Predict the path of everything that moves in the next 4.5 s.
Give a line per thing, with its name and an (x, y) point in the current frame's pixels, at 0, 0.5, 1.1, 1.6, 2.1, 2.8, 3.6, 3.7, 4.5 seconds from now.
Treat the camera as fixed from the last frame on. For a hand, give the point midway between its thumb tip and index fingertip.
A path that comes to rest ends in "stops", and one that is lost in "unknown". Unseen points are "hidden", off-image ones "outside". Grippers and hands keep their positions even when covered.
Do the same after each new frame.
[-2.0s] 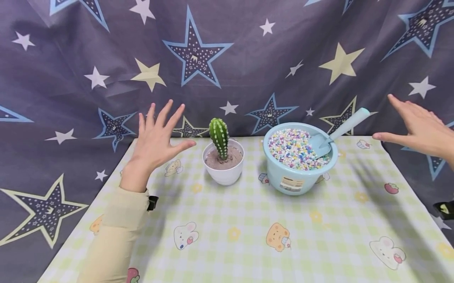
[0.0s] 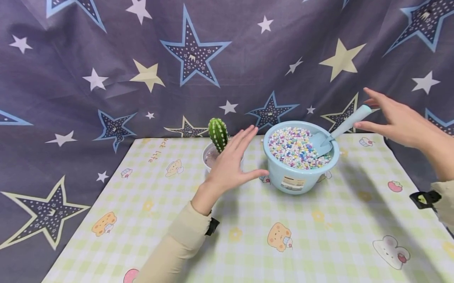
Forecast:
light blue plastic scoop: (337, 132) (337, 132) (336, 132) (341, 126) (341, 132) (333, 149) (328, 153) stops
left hand: (257, 151) (265, 152) stops
right hand: (351, 104) (342, 114) (342, 113) (350, 100) (352, 110) (333, 150) (325, 153) (325, 153) (330, 152)

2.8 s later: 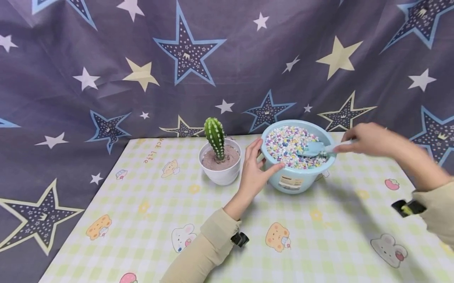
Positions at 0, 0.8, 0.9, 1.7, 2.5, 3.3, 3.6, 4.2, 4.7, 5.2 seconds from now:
light blue plastic scoop: (330, 149) (325, 152) (325, 152) (325, 151) (321, 150) (320, 150) (319, 150) (324, 150) (328, 147) (329, 146)
left hand: (265, 150) (266, 150) (266, 150) (265, 150) (265, 151) (265, 150) (265, 150) (265, 151) (264, 150) (258, 157)
right hand: (331, 149) (322, 152) (322, 152) (327, 152) (322, 151) (323, 151) (324, 151) (330, 153) (336, 151) (338, 151)

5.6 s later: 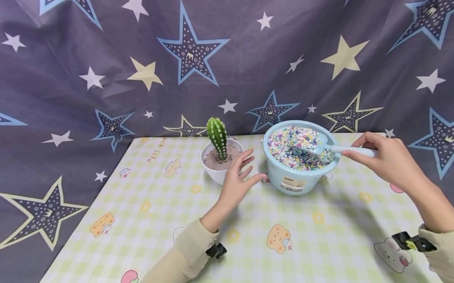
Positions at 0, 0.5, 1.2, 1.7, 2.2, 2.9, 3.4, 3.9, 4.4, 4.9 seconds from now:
light blue plastic scoop: (332, 148) (330, 147) (326, 148) (322, 146) (316, 145) (303, 145) (292, 147) (281, 150) (272, 154) (266, 156)
left hand: (253, 161) (231, 160) (204, 150) (203, 152) (206, 155) (206, 157) (206, 158) stops
right hand: (341, 152) (339, 153) (335, 153) (331, 151) (325, 149) (312, 148) (302, 150) (292, 153) (282, 157) (275, 158)

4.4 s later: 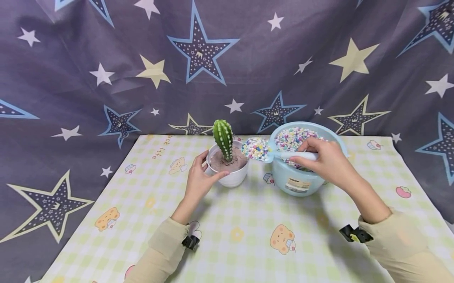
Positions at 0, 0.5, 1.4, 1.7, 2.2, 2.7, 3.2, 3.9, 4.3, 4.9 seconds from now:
light blue plastic scoop: (279, 155) (273, 157) (265, 160) stops
right hand: (288, 158) (282, 159) (272, 161) (269, 161) stops

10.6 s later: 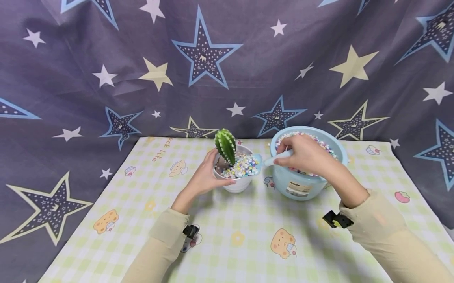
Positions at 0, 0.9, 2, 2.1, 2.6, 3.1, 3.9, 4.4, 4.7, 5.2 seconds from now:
light blue plastic scoop: (262, 164) (262, 159) (262, 154) (262, 154) (262, 152) (262, 151) (262, 149) (261, 150) (259, 152) (257, 153)
left hand: (220, 163) (215, 162) (210, 163) (210, 163) (212, 164) (213, 162) (216, 163) stops
right hand: (270, 159) (269, 155) (268, 150) (268, 150) (267, 149) (267, 148) (267, 147) (265, 147) (263, 149) (260, 151)

